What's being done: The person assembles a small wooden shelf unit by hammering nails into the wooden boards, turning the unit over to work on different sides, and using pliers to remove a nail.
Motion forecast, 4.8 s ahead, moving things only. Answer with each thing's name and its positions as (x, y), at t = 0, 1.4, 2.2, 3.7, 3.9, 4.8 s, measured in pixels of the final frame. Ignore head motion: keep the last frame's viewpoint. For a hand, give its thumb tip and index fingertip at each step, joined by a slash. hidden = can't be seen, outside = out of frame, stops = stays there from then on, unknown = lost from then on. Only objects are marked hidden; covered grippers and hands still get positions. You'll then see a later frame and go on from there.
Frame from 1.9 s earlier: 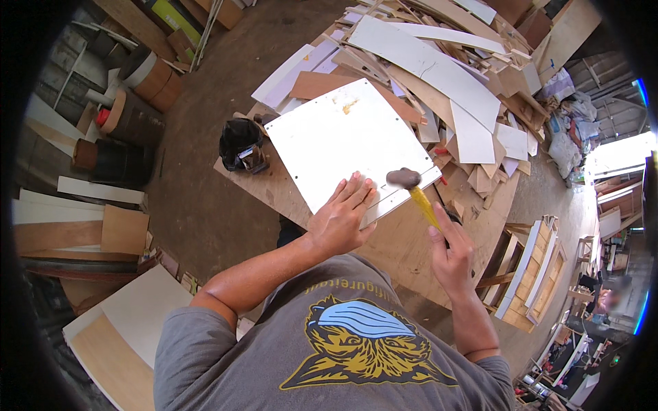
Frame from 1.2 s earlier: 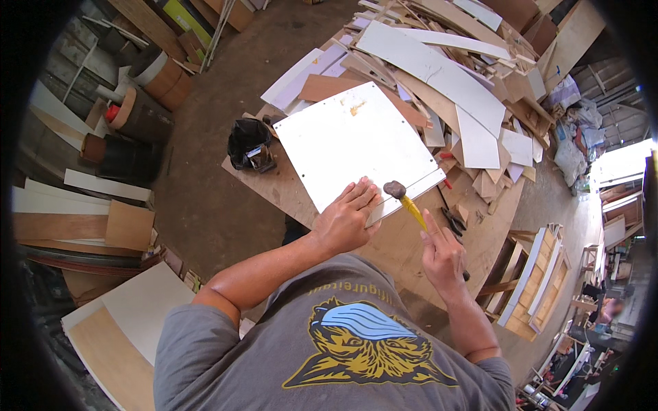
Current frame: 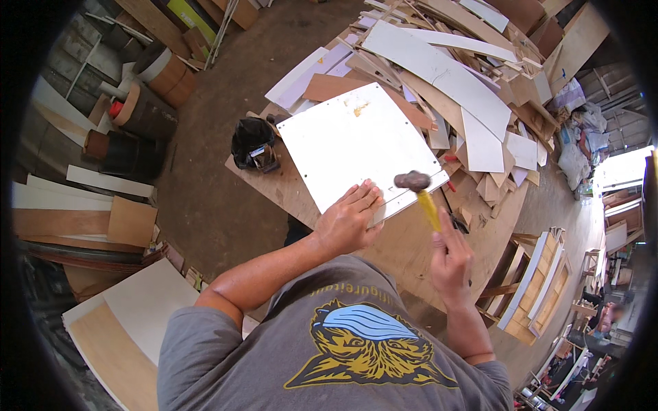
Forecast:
white wooden corner shelf unit: (362, 153) (363, 153) (364, 153) (381, 180) (397, 201) (418, 248)
yellow-handled hammer: (432, 214) (443, 224) (419, 220) (431, 278) (416, 300) hidden
left hand: (378, 225)/(380, 199) (378, 225)/(381, 200) (379, 224)/(383, 198) (312, 170)/(317, 153) (326, 212)/(327, 183) (352, 293)/(382, 278)
right hand: (437, 236)/(443, 210) (434, 237)/(440, 212) (427, 243)/(432, 218) (418, 269)/(423, 271) (411, 295)/(411, 295) (412, 323)/(417, 320)

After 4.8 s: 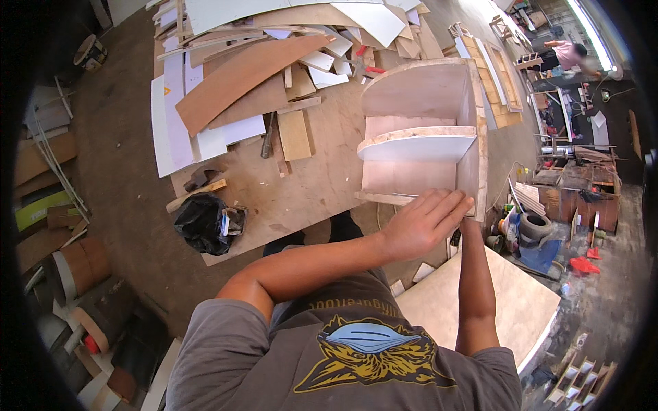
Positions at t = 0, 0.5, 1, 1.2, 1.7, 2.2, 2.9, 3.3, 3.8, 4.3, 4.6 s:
white wooden corner shelf unit: (424, 142) (421, 141) (415, 160) (407, 156) (405, 163) (403, 156) (419, 151) (405, 153) (360, 142) (301, 106) (300, 101)
yellow-handled hammer: hidden hidden hidden (475, 167) (476, 173) (474, 173) (480, 167) (484, 163) (447, 175) (406, 143) (402, 153)
left hand: (450, 227)/(467, 197) (448, 233)/(467, 201) (434, 237)/(457, 216) (430, 232)/(451, 212) (425, 231)/(447, 214) (419, 236)/(439, 213) (442, 228)/(458, 207) (422, 234)/(440, 212) (328, 173)/(328, 166) (242, 90)/(248, 91) (239, 67)/(232, 74)
right hand: (463, 191)/(462, 186) (461, 189)/(460, 184) (462, 186)/(461, 183) (462, 180)/(460, 177) (464, 181)/(462, 177) (464, 176)/(461, 174) (471, 176)/(467, 174) (467, 176)/(464, 175) (442, 181)/(445, 174) (404, 162)/(404, 157) (401, 170)/(399, 171)

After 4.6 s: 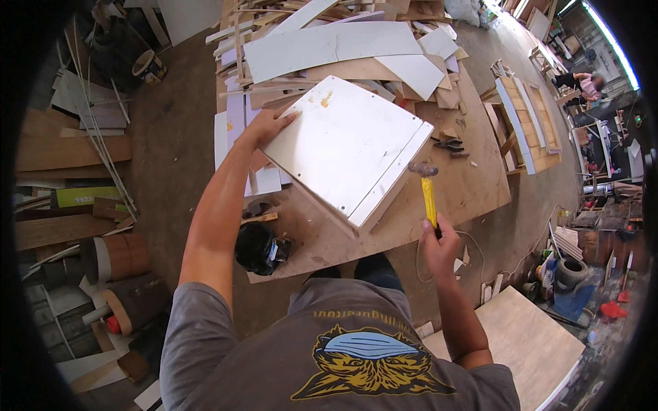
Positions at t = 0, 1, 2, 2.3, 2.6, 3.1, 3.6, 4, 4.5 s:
white wooden corner shelf unit: (347, 152) (345, 155) (363, 157) (362, 163) stops
yellow-handled hammer: (430, 206) (426, 175) (438, 205) (478, 207) (451, 201) (457, 179) (494, 164) (488, 162) (480, 173)
left hand: (295, 119)/(289, 122) (368, 206)/(340, 164) (381, 220)/(367, 180) (382, 219)/(366, 179) (384, 220)/(368, 180) (381, 217)/(371, 183) (383, 221)/(378, 187) (385, 222)/(380, 189) (386, 223)/(382, 191)
right hand: (427, 221)/(425, 221) (439, 197)/(433, 180) (446, 225)/(447, 200) (470, 230)/(480, 207) (457, 224)/(458, 198) (472, 205)/(464, 176) (497, 198)/(495, 167) (493, 197)/(490, 163) (485, 197)/(481, 168)

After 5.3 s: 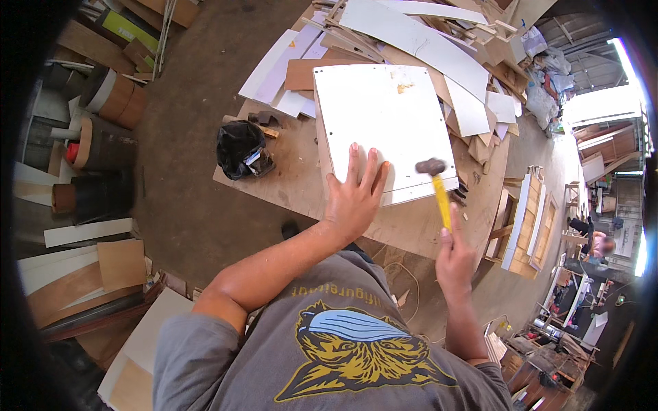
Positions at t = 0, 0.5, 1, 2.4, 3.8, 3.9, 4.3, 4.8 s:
white wooden corner shelf unit: (383, 134) (382, 135) (381, 134) (383, 136) (400, 195) (404, 200) (417, 224) (417, 242)
yellow-handled hammer: (443, 203) (429, 210) (469, 220) (428, 206) (448, 244) (452, 249) (466, 258) (480, 275)
left hand: (367, 195)/(384, 163) (366, 196)/(383, 165) (365, 196)/(382, 165) (365, 198)/(382, 164) (342, 214)/(371, 162) (349, 238)/(371, 191) (371, 282)/(389, 271) (392, 310)/(403, 305)
right hand: (446, 237)/(453, 211) (433, 235)/(442, 208) (443, 238)/(458, 213) (430, 233)/(439, 206) (430, 246)/(454, 240) (431, 250)/(451, 247) (459, 254)/(453, 254) (461, 269)/(463, 268)

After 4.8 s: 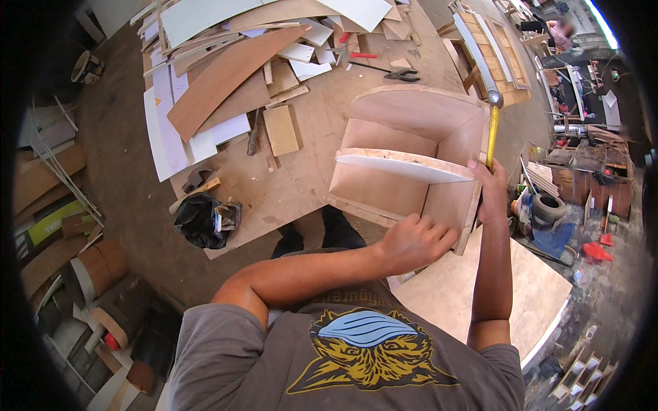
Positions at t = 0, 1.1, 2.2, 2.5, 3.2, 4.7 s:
white wooden corner shelf unit: (409, 166) (406, 153) (399, 168) (397, 154) (394, 147) (356, 126)
yellow-handled hammer: (490, 152) (478, 147) (476, 156) (470, 140) (452, 170) (446, 177)
left hand: (435, 246)/(441, 236) (373, 171)/(382, 156) (320, 154)/(323, 164) (321, 144)/(317, 155) (464, 193)/(443, 192) (296, 142)/(295, 139)
right hand: (470, 160)/(469, 155) (466, 155)/(462, 145) (463, 165)/(462, 159) (458, 148)/(456, 146) (447, 165)/(442, 164) (446, 169)/(429, 161)

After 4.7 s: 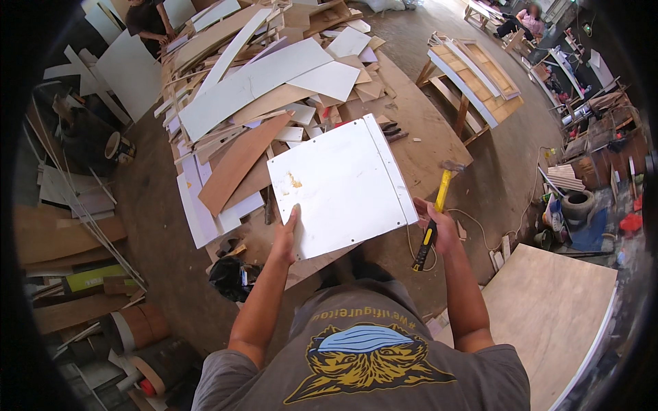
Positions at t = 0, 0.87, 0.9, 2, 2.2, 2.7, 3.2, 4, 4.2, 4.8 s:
white wooden corner shelf unit: (341, 187) (323, 203) (324, 203) (329, 200) (328, 201) (349, 184) stops
yellow-handled hammer: (436, 211) (355, 137) (354, 139) (369, 143) (381, 146) (384, 155) (389, 157) stops
left hand: (295, 208)/(299, 207) (288, 261)/(278, 269) (293, 263)/(282, 272) (337, 214)/(316, 208) (340, 212)/(318, 199) (326, 200)/(305, 202) (319, 170)/(293, 167) (313, 173)/(290, 171) (313, 173)/(290, 172) (319, 172)/(296, 167)
right hand: (429, 203)/(415, 201) (339, 146)/(329, 139) (337, 148)/(327, 140) (363, 151)/(361, 144) (376, 153)/(381, 148) (385, 156)/(386, 154) (392, 121)/(391, 119) (397, 118)/(396, 115) (395, 116)/(395, 114) (388, 112)/(389, 116)

